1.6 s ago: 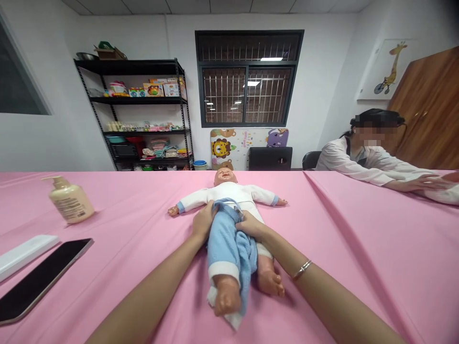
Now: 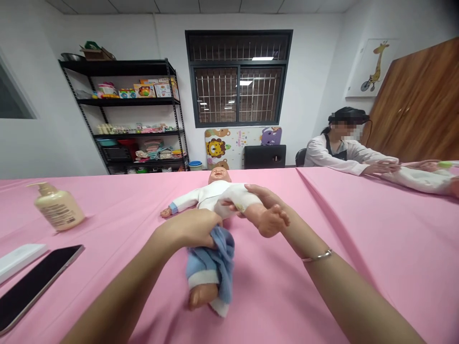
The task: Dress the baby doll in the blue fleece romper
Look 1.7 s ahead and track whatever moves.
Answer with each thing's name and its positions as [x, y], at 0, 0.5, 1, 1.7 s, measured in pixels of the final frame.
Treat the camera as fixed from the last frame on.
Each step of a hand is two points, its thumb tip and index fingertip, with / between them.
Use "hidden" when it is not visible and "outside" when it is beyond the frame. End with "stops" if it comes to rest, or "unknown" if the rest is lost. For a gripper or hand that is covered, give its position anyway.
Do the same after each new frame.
blue fleece romper: [213, 260] [218, 260] [215, 246] [228, 239]
left hand: [218, 240]/[217, 236] [222, 226]/[233, 225] [214, 207]/[219, 201] [227, 222]/[233, 211]
right hand: [246, 187]/[234, 205] [228, 200]/[237, 187] [226, 215]/[216, 216] [232, 209]/[227, 207]

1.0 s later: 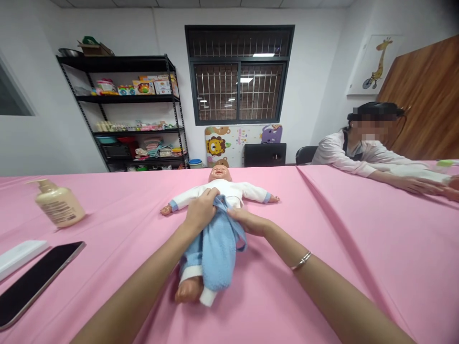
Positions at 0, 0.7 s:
blue fleece romper: [215, 243] [228, 236]
left hand: [214, 205]/[219, 198] [227, 220]/[233, 209]
right hand: [226, 212]/[216, 213] [232, 207]/[227, 204]

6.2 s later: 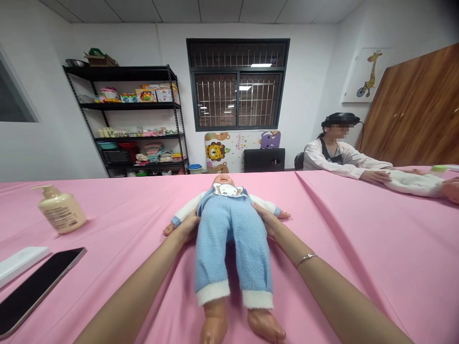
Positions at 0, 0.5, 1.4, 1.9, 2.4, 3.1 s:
baby doll in white clothes: [229, 205] [230, 218] [231, 219] [230, 217] stops
blue fleece romper: [232, 229] [233, 245] [233, 246] [232, 242] [237, 239] [234, 237]
left hand: [210, 221]/[212, 207] [198, 223]/[200, 221] [212, 212]/[213, 208] [208, 221]/[201, 224] [203, 219]/[204, 217] [210, 214]/[210, 207]
right hand: [249, 205]/[242, 201] [258, 197]/[253, 199] [250, 214]/[249, 217] [249, 214]/[251, 217] [253, 204]/[252, 208] [254, 206]/[257, 205]

